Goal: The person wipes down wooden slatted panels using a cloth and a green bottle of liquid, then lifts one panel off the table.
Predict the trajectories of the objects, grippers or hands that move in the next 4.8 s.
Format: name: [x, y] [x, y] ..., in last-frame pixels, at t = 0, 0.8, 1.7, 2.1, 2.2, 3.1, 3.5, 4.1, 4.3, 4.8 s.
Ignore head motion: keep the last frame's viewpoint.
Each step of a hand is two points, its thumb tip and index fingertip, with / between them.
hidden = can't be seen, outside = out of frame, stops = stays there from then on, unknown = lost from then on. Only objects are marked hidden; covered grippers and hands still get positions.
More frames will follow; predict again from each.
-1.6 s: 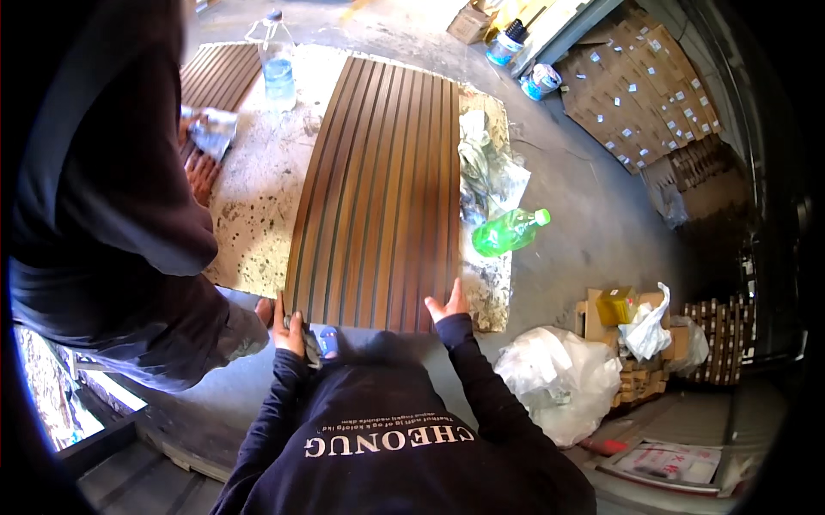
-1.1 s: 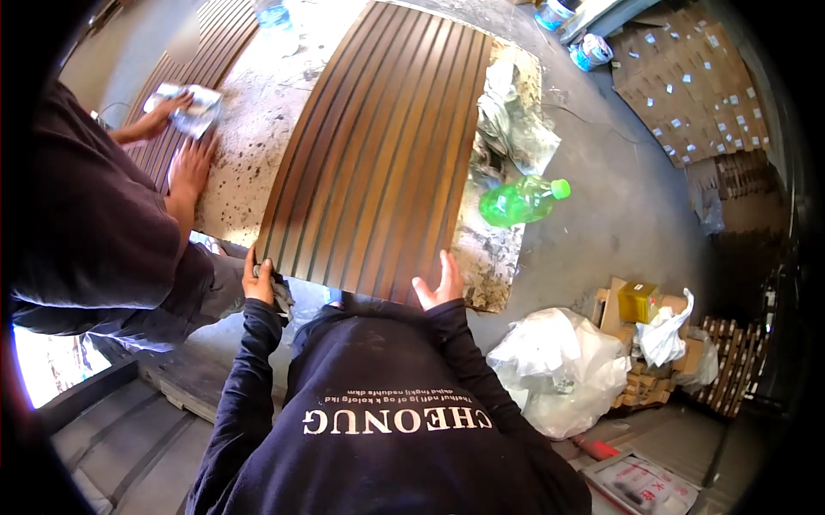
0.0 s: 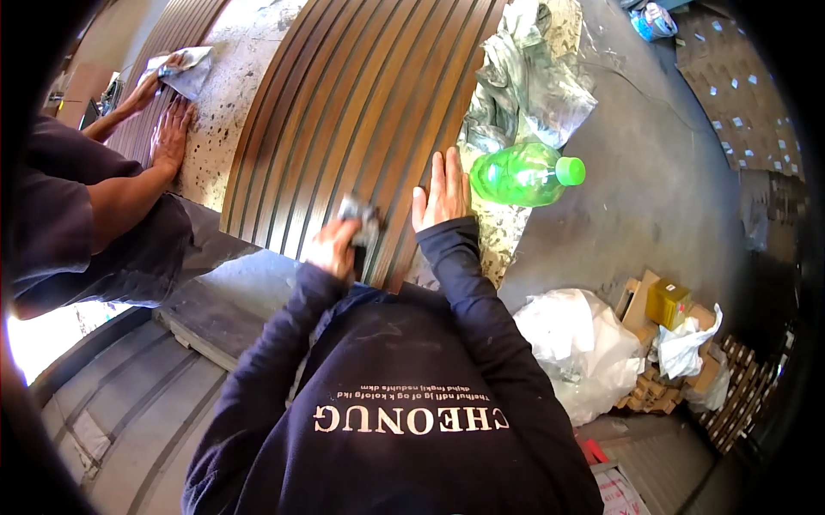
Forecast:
green plastic bottle: [522, 175] [522, 175] [522, 175] [522, 175] [522, 175] [522, 160] [521, 155] [510, 204] [487, 203] [435, 241]
folded grey wiping cloth: [358, 221] [400, 118] [360, 268] [305, 310] [318, 310] [318, 309] [330, 312] [265, 281] [287, 248] [357, 212]
left hand: [347, 239]/[359, 218] [387, 151]/[395, 127] [347, 283]/[363, 260] [300, 310]/[296, 300] [311, 311]/[306, 299] [304, 324]/[297, 301] [331, 316]/[327, 291] [257, 301]/[261, 298] [278, 264]/[281, 262] [347, 220]/[313, 193]
right hand: [418, 190]/[441, 155] [418, 195]/[435, 156] [426, 189]/[440, 157] [506, 280]/[532, 265] [513, 285]/[540, 269] [514, 164]/[570, 140] [494, 174]/[546, 133] [485, 214]/[539, 172] [478, 214]/[533, 170] [451, 257]/[445, 193]

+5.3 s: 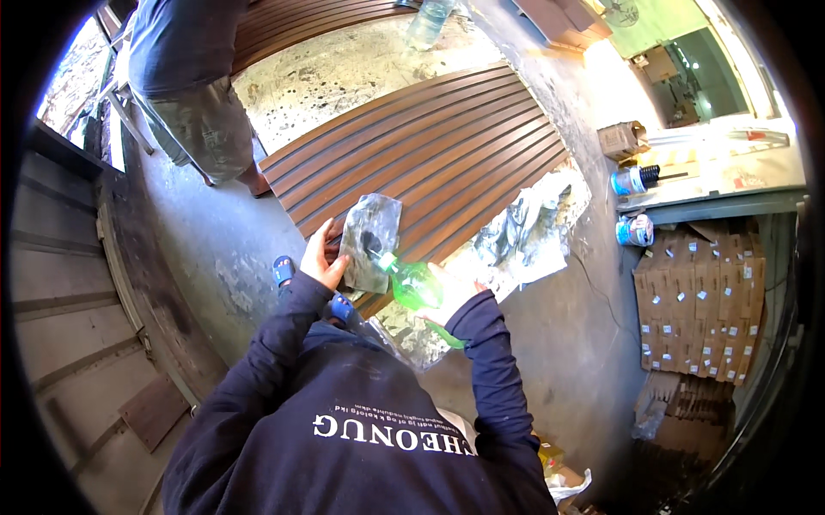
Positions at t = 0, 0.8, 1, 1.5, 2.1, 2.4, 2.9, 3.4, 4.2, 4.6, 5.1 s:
green plastic bottle: [420, 292] [426, 296] [425, 298] [510, 272] [510, 265] stops
folded grey wiping cloth: [369, 242] [368, 242] [368, 242] [371, 235] [357, 245] [328, 158] [292, 153] [354, 239] [307, 184] [325, 171] [350, 168]
left hand: [346, 257]/[329, 219] [333, 260]/[327, 236] [330, 260]/[324, 236] [348, 228]/[340, 209] [359, 256]/[359, 236] [324, 153]/[320, 148] [322, 194]/[319, 187] [315, 229]/[309, 218] [318, 196]/[319, 190] [339, 177]/[336, 179] [344, 177]/[349, 170]
right hand: [420, 314]/[436, 265] [428, 314]/[442, 269] [425, 319]/[443, 274] [482, 277]/[523, 264] [435, 224]/[460, 207] [438, 227]/[454, 210] [439, 224]/[452, 206] [450, 226]/[459, 207] [452, 226]/[461, 208] [455, 233]/[467, 213] [445, 230]/[459, 214]

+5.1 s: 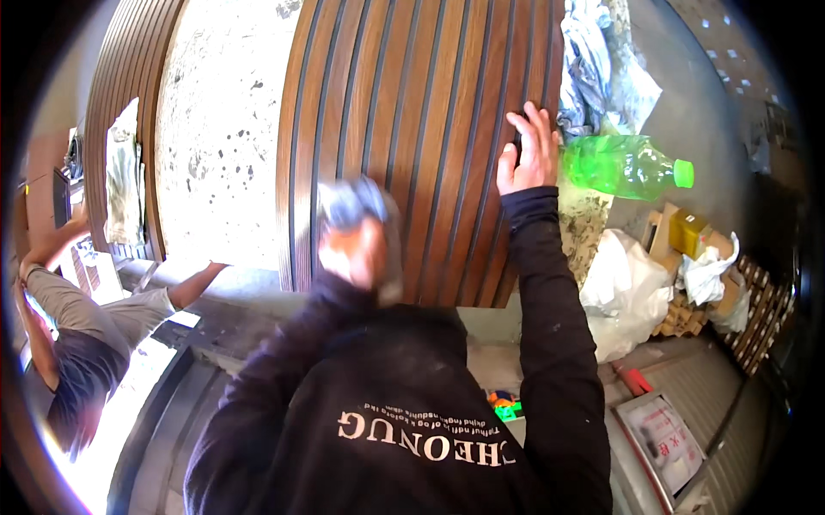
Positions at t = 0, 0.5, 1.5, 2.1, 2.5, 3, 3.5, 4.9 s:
folded grey wiping cloth: [361, 219] [321, 184] [324, 202] [425, 239] [446, 67] [489, 106] [320, 182] [310, 220]
left hand: [361, 210]/[357, 199] [327, 183]/[327, 171] [328, 206]/[333, 200] [435, 235]/[434, 233] [462, 52]/[446, 50] [504, 124]/[498, 121] [331, 182]/[323, 185] [315, 210]/[302, 209]
right hand: [512, 145]/[515, 116] [509, 143]/[512, 113] [497, 148]/[503, 116] [503, 162]/[512, 137] [513, 197]/[526, 177] [524, 202]/[534, 176] [511, 174]/[537, 148] [497, 158]/[513, 139]

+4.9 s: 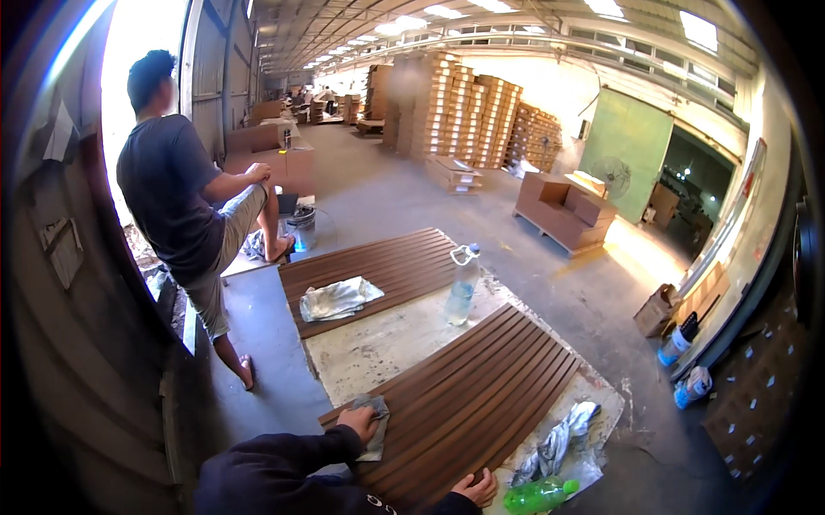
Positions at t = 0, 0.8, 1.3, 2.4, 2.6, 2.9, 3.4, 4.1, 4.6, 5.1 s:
folded grey wiping cloth: [369, 422] [428, 421] [517, 356] [563, 356] [534, 390] [536, 377] [538, 377] [485, 431] [496, 437] [440, 479]
left hand: [377, 422]/[373, 416] [427, 427]/[433, 419] [518, 359]/[520, 355] [566, 355]/[565, 352] [532, 396]/[538, 394] [538, 380]/[541, 379] [539, 380]/[541, 377] [490, 434]/[492, 429] [500, 442]/[499, 442] [431, 488]/[442, 488]
right hand: [472, 476]/[488, 471] [502, 439]/[525, 431] [525, 431]/[540, 420] [515, 429]/[539, 421] [522, 432]/[543, 424] [514, 431]/[538, 419] [515, 438]/[543, 424] [454, 492]/[484, 479] stops

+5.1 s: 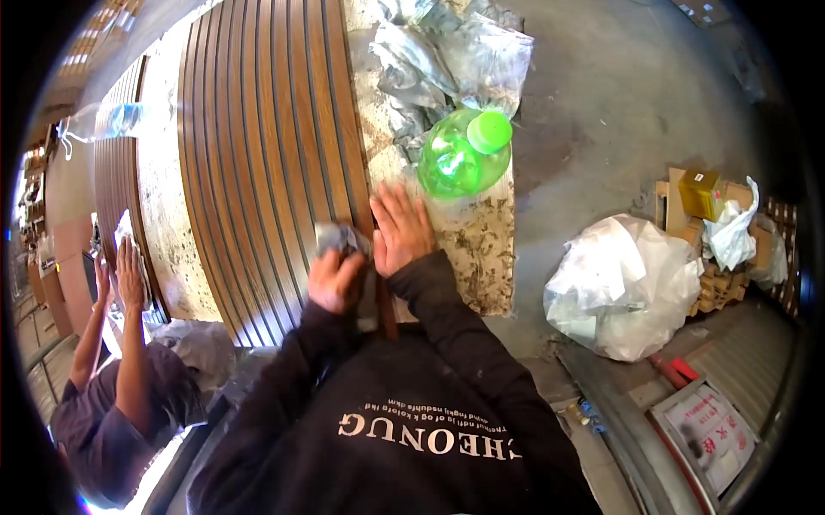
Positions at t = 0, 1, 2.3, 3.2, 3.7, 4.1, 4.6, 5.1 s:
green plastic bottle: [464, 154] [464, 154] [464, 154] [464, 154] [454, 170] [456, 313] [464, 309] [429, 158]
folded grey wiping cloth: [346, 250] [362, 256] [338, 375] [283, 405] [372, 339] [387, 292] [399, 286] [286, 315]
left hand: [354, 267]/[360, 256] [384, 271]/[380, 260] [317, 359]/[316, 351] [260, 404]/[252, 377] [337, 340]/[345, 316] [354, 304]/[366, 276] [379, 297]/[375, 275] [273, 329]/[260, 313]
right hand: [380, 233]/[377, 197] [383, 220]/[374, 195] [390, 215]/[378, 196] [478, 177]/[524, 129] [444, 187]/[471, 105] [467, 311]/[426, 264] [476, 311]/[433, 261] [427, 187]/[433, 99]

